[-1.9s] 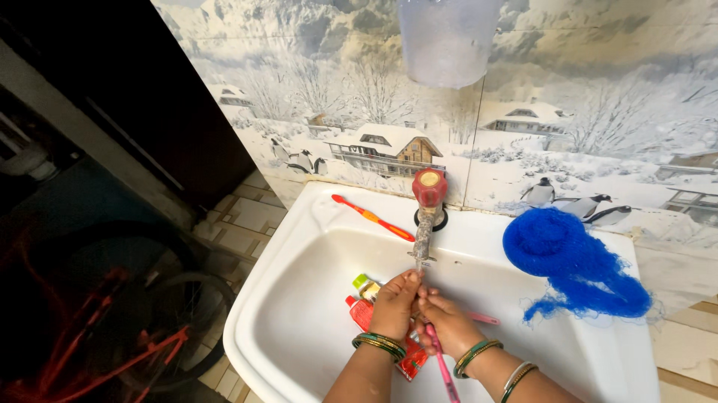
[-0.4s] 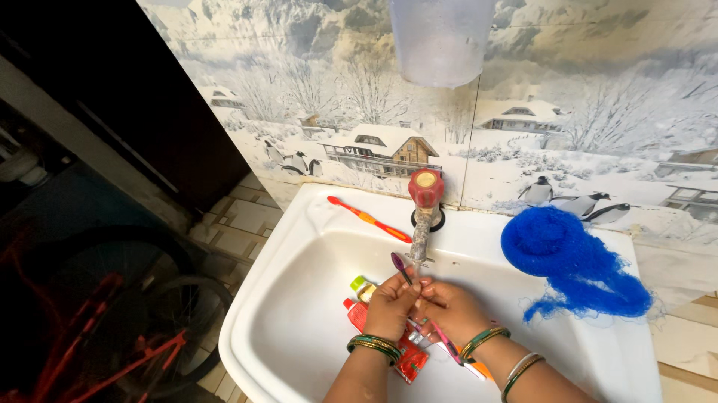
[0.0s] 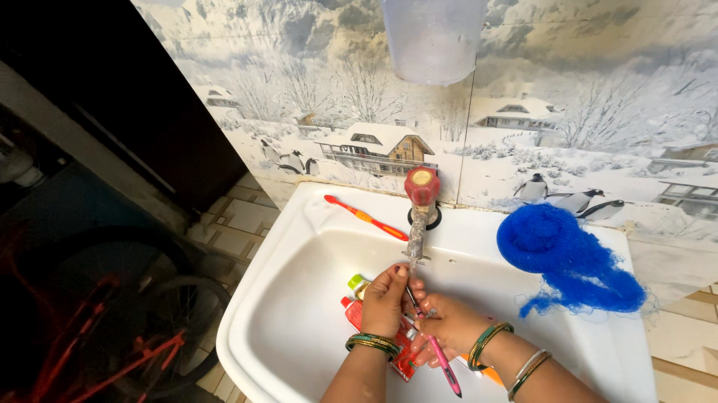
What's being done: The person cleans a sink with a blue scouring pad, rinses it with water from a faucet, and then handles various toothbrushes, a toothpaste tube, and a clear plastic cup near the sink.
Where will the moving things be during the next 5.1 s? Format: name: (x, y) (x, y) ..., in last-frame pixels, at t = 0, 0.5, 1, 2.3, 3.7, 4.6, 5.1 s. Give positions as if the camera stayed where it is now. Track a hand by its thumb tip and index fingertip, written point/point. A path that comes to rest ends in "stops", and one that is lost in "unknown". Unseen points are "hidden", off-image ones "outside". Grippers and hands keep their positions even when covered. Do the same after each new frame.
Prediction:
pink and black toothbrush: (431, 336) (436, 336) (438, 333) (357, 201) (371, 212) stops
turquoise toothbrush: hidden hidden hidden hidden (435, 315) (422, 338) (425, 295)
left hand: (402, 269)/(412, 270) (419, 280)/(426, 272) (422, 285)/(423, 279) (328, 189)/(320, 187) (378, 286)/(383, 283) (402, 275)/(411, 287) (412, 279)/(415, 268)
right hand: (418, 323)/(418, 317) (426, 327)/(420, 322) (421, 327)/(418, 321) (411, 295)/(402, 274) (448, 327)/(439, 310) (411, 330)/(412, 333) (426, 288)/(425, 307)

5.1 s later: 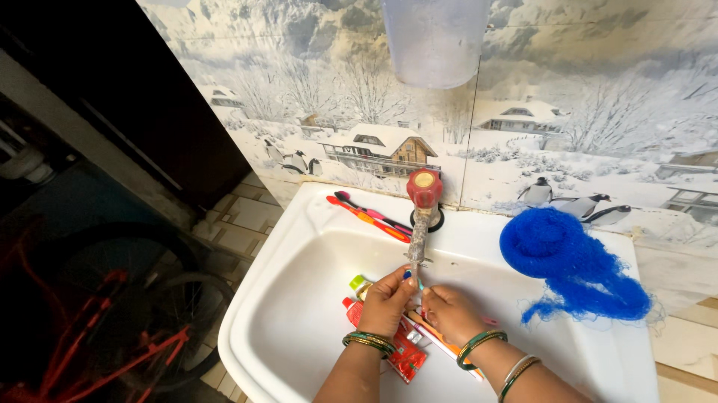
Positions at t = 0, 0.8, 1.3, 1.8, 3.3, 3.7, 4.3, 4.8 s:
turquoise toothbrush: (426, 297) (446, 337) (438, 329) (440, 338) (449, 330) (444, 325) (448, 331) (419, 324)
left hand: (414, 280)/(417, 270) (410, 277)/(423, 276) (432, 293)/(430, 281) (419, 281)/(421, 291) (414, 285)/(424, 265) (415, 288)/(424, 266) (415, 283)/(422, 267) (389, 263)/(397, 260)
right hand: (427, 290)/(426, 309) (422, 288)/(419, 312) (422, 282)/(426, 316) (412, 292)/(411, 319) (421, 284)/(415, 302) (418, 288)/(418, 296) (416, 284)/(412, 292) (407, 306)/(403, 319)

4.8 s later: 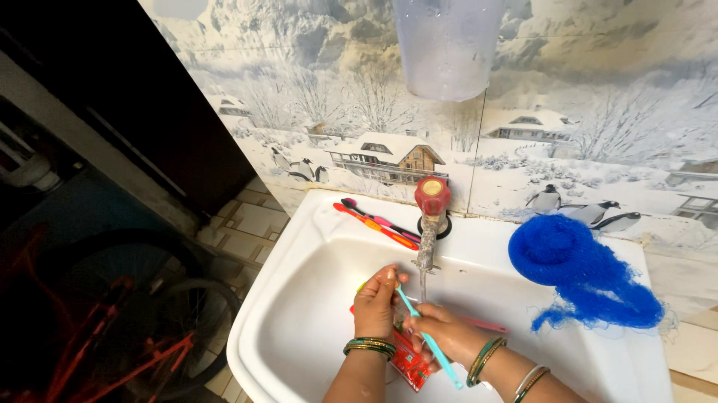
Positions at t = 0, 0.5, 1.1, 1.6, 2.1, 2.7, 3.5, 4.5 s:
turquoise toothbrush: (426, 334) (433, 306) (381, 234) (385, 210) stops
white and pink toothbrush: hidden hidden hidden hidden hidden (445, 318) (442, 347) (447, 344)
left hand: (396, 272)/(404, 269) (421, 292)/(427, 290) (361, 212)/(367, 218) (374, 204)/(367, 212) (391, 276)/(388, 266) (394, 292)/(397, 289) (429, 289)/(434, 292) (421, 283)/(436, 282)
right hand: (415, 315)/(410, 328) (426, 314)/(420, 311) (425, 296)/(414, 276) (433, 290)/(424, 276) (436, 338)/(436, 325) (453, 337)/(457, 325) (432, 325)/(427, 331) (426, 316)/(420, 316)

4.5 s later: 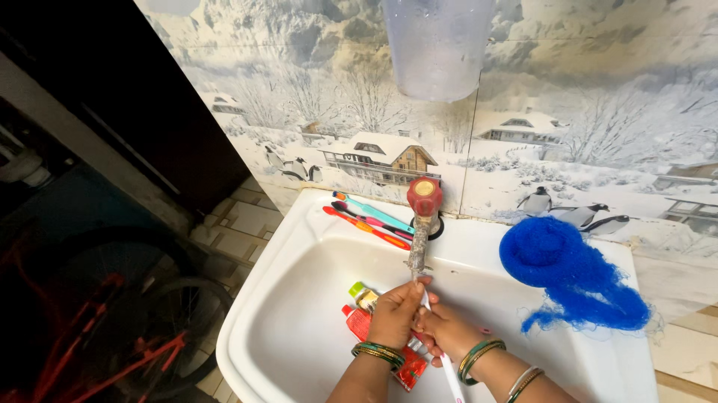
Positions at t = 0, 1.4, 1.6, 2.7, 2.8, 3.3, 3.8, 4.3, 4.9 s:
white and pink toothbrush: (440, 345) (443, 351) (442, 348) (436, 332) (434, 330) (429, 326) (419, 316) (407, 313) (427, 312)
left hand: (415, 284)/(429, 282) (411, 280)/(423, 290) (407, 278)/(422, 285) (415, 282)/(433, 286) (410, 279)/(430, 289) (412, 285)/(426, 278) (415, 285)/(425, 276) (370, 273)/(382, 267) (417, 293)/(422, 286)
right hand: (420, 316)/(414, 317) (419, 288)/(424, 319) (420, 288)/(422, 319) (423, 290)/(420, 314) (420, 293)/(416, 314) (419, 294)/(414, 312) (416, 294)/(401, 287) (408, 313)/(395, 296) (421, 310)/(418, 298)

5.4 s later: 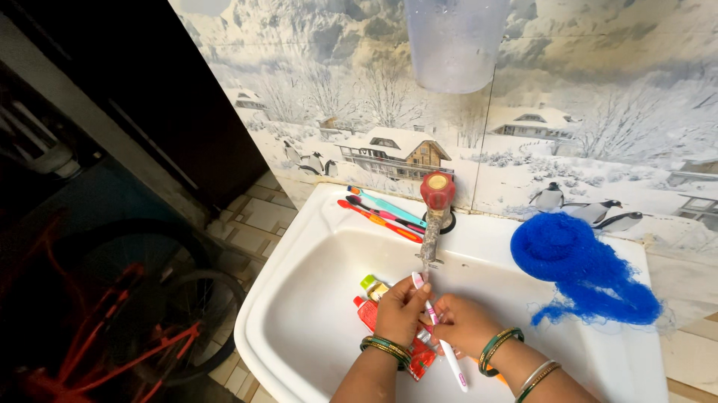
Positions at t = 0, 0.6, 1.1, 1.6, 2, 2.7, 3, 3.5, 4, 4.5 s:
white and pink toothbrush: (439, 330) (438, 330) (421, 311) (366, 227) (387, 202) stops
light orange toothbrush: (462, 351) (462, 351) (462, 351) (462, 351) (462, 351) (462, 351) (462, 351) (462, 346) (453, 316) (454, 308)
bright pink toothbrush: hidden hidden hidden hidden hidden (438, 335) (438, 335) (445, 341) (423, 351) (423, 351)
left hand: (429, 289)/(431, 285) (433, 284)/(438, 288) (423, 291)/(422, 288) (335, 217)/(342, 210) (373, 193)/(376, 200) (390, 242)/(387, 231) (390, 290)/(388, 282) (399, 296)/(400, 287) (410, 280)/(417, 277) (431, 295)/(430, 278)
right hand: (436, 331)/(434, 316) (433, 337)/(430, 320) (419, 317)/(413, 299) (421, 313)/(419, 290) (424, 313)/(417, 296) (437, 313)/(428, 294) (449, 333)/(444, 316) (461, 338)/(472, 321) (455, 309)/(448, 316) (436, 304)/(438, 315)

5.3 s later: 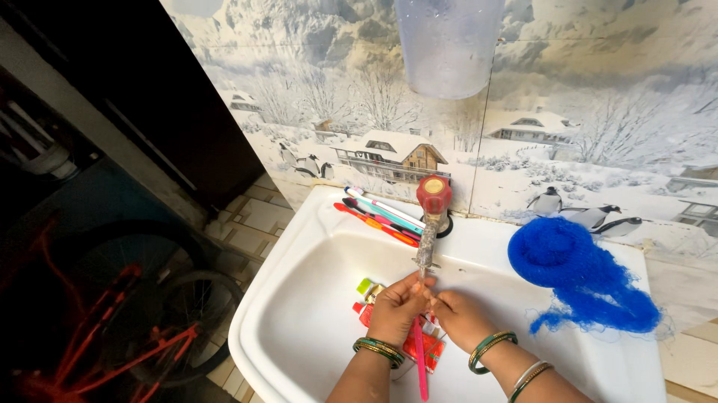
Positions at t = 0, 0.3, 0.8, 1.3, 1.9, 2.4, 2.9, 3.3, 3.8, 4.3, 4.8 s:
light orange toothbrush: (451, 313) (448, 307) (449, 302) (419, 300) (408, 298) (415, 289) (425, 306) (433, 311) (431, 300) (433, 297) (425, 299)
left hand: (426, 290)/(432, 279) (423, 287)/(420, 275) (423, 287)/(425, 302) (397, 276)/(398, 282) (376, 267)/(381, 256) (432, 300)/(424, 281) (405, 277)/(431, 303) (425, 287)/(437, 283) (410, 276)/(424, 279) (429, 298)/(426, 277) (406, 273)/(421, 283)
right hand: (434, 302)/(433, 313) (435, 293)/(435, 306) (439, 296)/(442, 302) (417, 312)/(408, 305) (432, 318)/(423, 314) (439, 306)/(434, 305) (444, 341)/(439, 344) (437, 325)/(432, 316) (435, 295)/(433, 318) (437, 295)/(436, 314) (424, 312)/(420, 312)

